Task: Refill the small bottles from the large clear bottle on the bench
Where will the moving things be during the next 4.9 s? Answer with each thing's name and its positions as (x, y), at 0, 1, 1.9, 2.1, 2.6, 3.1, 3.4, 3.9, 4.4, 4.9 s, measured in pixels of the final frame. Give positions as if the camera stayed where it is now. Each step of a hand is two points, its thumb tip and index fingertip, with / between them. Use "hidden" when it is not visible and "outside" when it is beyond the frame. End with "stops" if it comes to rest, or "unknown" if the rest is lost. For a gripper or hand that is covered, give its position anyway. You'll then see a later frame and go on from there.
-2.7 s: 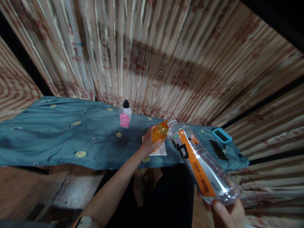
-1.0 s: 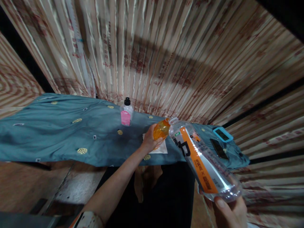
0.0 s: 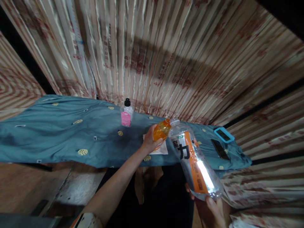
large clear bottle with orange and silver label: (195, 161) (184, 161) (154, 160) (147, 157) (133, 139) (135, 136) (135, 134) (134, 136) (134, 136) (134, 134)
white round bottle cap: hidden hidden (189, 153) (189, 153) (189, 153) (189, 153) (188, 152) (174, 150) (147, 130) (172, 152)
left hand: (161, 140)/(159, 127) (163, 141)/(160, 125) (163, 176)/(155, 158) (156, 168)/(148, 156) (140, 149)/(130, 138) (138, 146)/(129, 133) (138, 146)/(129, 131) (138, 147)/(129, 134) (138, 147)/(129, 132) (137, 144)/(128, 130)
right hand: (209, 193)/(202, 176) (198, 187)/(181, 171) (168, 177)/(155, 174) (161, 170)/(147, 170) (163, 163)/(162, 158) (184, 152)/(189, 148) (184, 152)/(186, 150) (172, 152)/(173, 150) (145, 140)/(147, 127) (168, 152)/(171, 149)

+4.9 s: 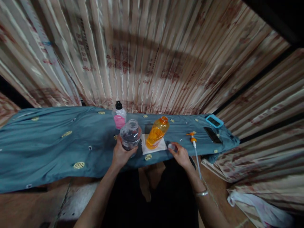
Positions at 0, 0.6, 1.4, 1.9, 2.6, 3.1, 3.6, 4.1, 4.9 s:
white round bottle cap: (171, 147) (180, 139) stops
orange pump head with dip tube: (193, 139) (193, 139) (193, 140) (233, 131) (237, 85) (196, 100) (169, 114) stops
left hand: (136, 146)/(124, 133) (135, 150)/(115, 135) unknown
right hand: (167, 147)/(169, 144) (177, 140)/(180, 136) (192, 143)/(194, 143) (227, 133)/(224, 135) (220, 91)/(218, 90) (182, 109)/(183, 104) (163, 120)/(163, 115) (163, 121)/(162, 116) (165, 120)/(163, 110)

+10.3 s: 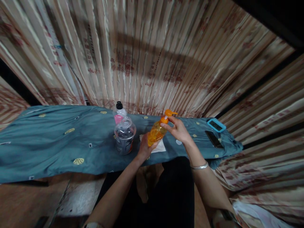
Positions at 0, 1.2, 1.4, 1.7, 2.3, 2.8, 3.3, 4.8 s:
orange pump head with dip tube: (166, 117) (165, 117) (165, 117) (165, 117) (165, 117) (163, 117) (164, 117) (159, 120)
white paper tissue: (160, 148) (160, 148) (160, 148) (160, 148) (160, 148) (160, 148) (160, 148) (168, 123)

